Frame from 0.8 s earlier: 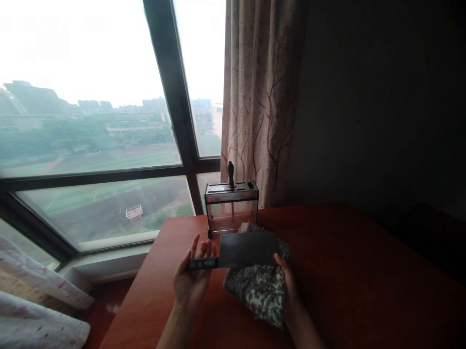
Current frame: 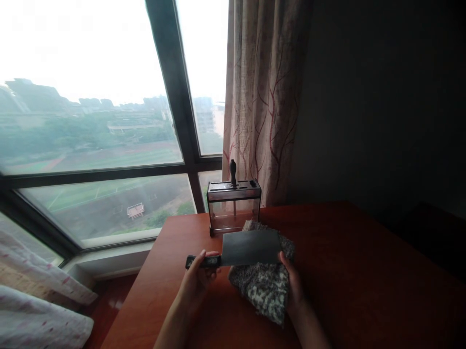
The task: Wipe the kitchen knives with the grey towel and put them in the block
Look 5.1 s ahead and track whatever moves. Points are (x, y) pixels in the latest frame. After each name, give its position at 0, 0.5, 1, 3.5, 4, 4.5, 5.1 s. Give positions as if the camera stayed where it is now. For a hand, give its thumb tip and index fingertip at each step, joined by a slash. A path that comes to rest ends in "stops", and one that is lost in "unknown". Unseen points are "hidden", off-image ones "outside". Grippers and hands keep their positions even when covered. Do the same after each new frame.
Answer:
black-handled cleaver: (242, 249) (249, 247) (256, 254) (261, 267) (261, 260) (257, 257) (249, 247)
grey patterned towel: (264, 275) (267, 269) (256, 279) hidden (260, 283) (260, 280) (279, 265)
left hand: (208, 253)/(215, 254) (214, 255)/(219, 254) (217, 259)/(223, 259) (221, 257)/(224, 260) (217, 256)/(221, 259) (216, 254)/(219, 258) (212, 253)/(215, 257)
right hand: (280, 251)/(262, 247) (288, 250)/(272, 246) (273, 259)/(262, 252) unknown

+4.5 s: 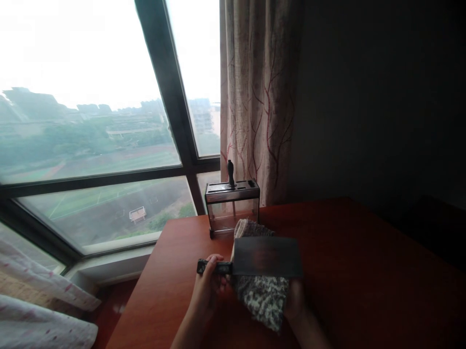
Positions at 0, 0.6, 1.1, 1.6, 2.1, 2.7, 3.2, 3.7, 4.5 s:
black-handled cleaver: (258, 258) (250, 248) (260, 257) (258, 257) (251, 249) (266, 263) (262, 258) (248, 248) (252, 247)
grey patterned towel: (261, 281) (280, 265) (256, 284) (269, 279) (292, 261) (258, 286) (269, 280) (293, 258) (287, 258)
right hand: (283, 259)/(271, 253) (300, 251)/(287, 246) (275, 264)/(266, 263) (289, 256)/(277, 250) (310, 252)/(296, 247) (280, 262)/(271, 249) (290, 256)/(278, 248) (312, 252)/(299, 244) (304, 253)/(294, 245)

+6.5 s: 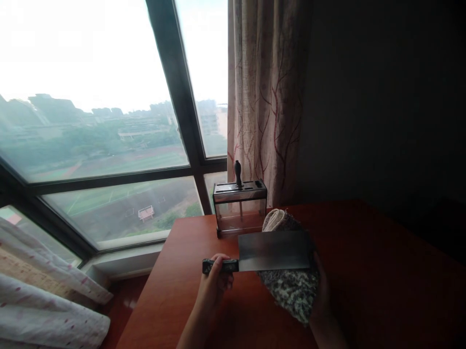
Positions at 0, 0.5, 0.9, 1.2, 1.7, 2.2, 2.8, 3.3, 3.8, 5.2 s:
black-handled cleaver: (266, 252) (274, 267) (268, 260) (265, 255) (261, 256) (260, 256) (242, 249) (254, 254) (251, 247) (251, 246)
grey patterned towel: (289, 273) (265, 290) (273, 283) (281, 277) (288, 272) (297, 258) (275, 251) (257, 255) (283, 243) (284, 240)
right hand: (310, 252)/(293, 246) (287, 269)/(276, 252) (295, 264)/(283, 252) (303, 250)/(283, 246) (297, 251)/(285, 245) (297, 251)/(289, 244) (272, 271)/(262, 245) (258, 274)/(240, 250) (281, 260)/(270, 236) (283, 252)/(270, 228)

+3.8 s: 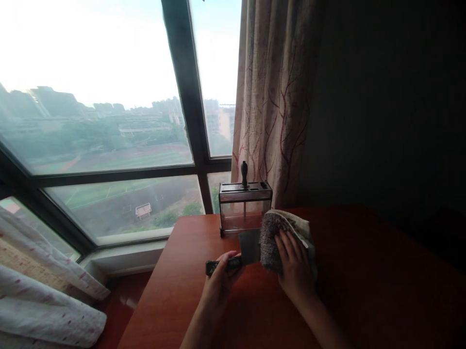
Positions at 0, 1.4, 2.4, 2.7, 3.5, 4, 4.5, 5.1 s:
black-handled cleaver: (256, 247) (255, 246) (259, 245) (250, 239) (259, 248) (253, 244) (263, 243) (253, 241)
grey patterned towel: (287, 244) (288, 241) (290, 243) (303, 244) (260, 257) (281, 260) (256, 256) (289, 243)
right hand: (285, 261)/(275, 237) (286, 253)/(275, 229) (284, 252)/(281, 231) (302, 242)/(302, 241) (248, 280)/(241, 243) (257, 261)/(269, 234) (233, 277)/(232, 240) (273, 249)/(273, 223)

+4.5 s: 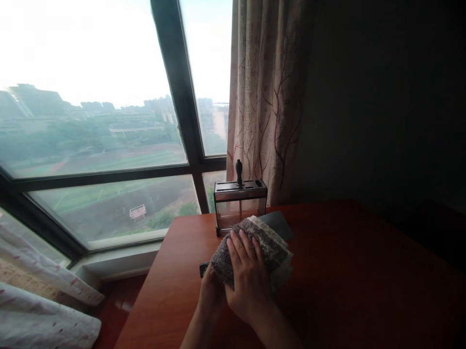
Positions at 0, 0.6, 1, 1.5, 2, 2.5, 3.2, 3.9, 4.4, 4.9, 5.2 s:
black-handled cleaver: (258, 240) (249, 239) (256, 243) (254, 245) (257, 247) (256, 242) (255, 244) (250, 239) (248, 236) (255, 241) (255, 236)
grey patterned towel: (252, 253) (284, 239) (255, 256) (269, 250) (258, 254) (290, 245) (254, 260) (288, 240) (292, 258) (303, 265) (298, 264)
left hand: (219, 259)/(227, 250) (218, 256)/(226, 250) (222, 260)/(225, 249) (229, 260)/(227, 253) (231, 261)/(227, 252) (227, 260)/(225, 256) (224, 258)/(226, 248) (217, 256)/(226, 248) (217, 255)/(221, 244) (220, 256)/(227, 248) (220, 255)/(231, 253)
right hand: (230, 275)/(227, 239) (269, 245)/(267, 220) (240, 275)/(232, 241) (251, 258)/(248, 229) (244, 264)/(236, 234) (276, 241)/(275, 216) (241, 276)/(237, 241) (276, 243)/(273, 220) (291, 242)/(290, 235) (306, 243)/(295, 247) (308, 238)/(285, 242)

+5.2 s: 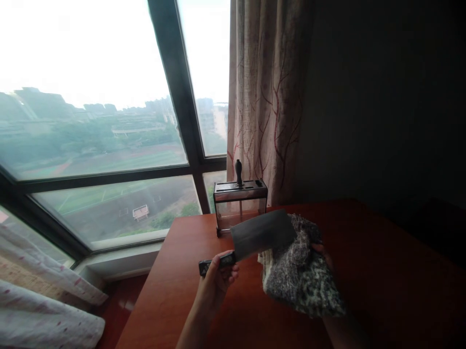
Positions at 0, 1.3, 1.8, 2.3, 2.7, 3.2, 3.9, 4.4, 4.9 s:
black-handled cleaver: (256, 237) (279, 266) (288, 278) (274, 258) (267, 249) (274, 256) (263, 252) (266, 253) (268, 269)
grey patterned towel: (299, 266) hidden hidden hidden (316, 244) (282, 247) (287, 244) (278, 245) (285, 266)
left hand: (220, 256)/(231, 254) (234, 263)/(238, 269) (238, 264)/(241, 269) (228, 258)/(240, 263) (228, 257)/(239, 259) (239, 266)/(243, 261) (239, 265)/(244, 259) (243, 267)/(245, 259) (236, 268)/(243, 264)

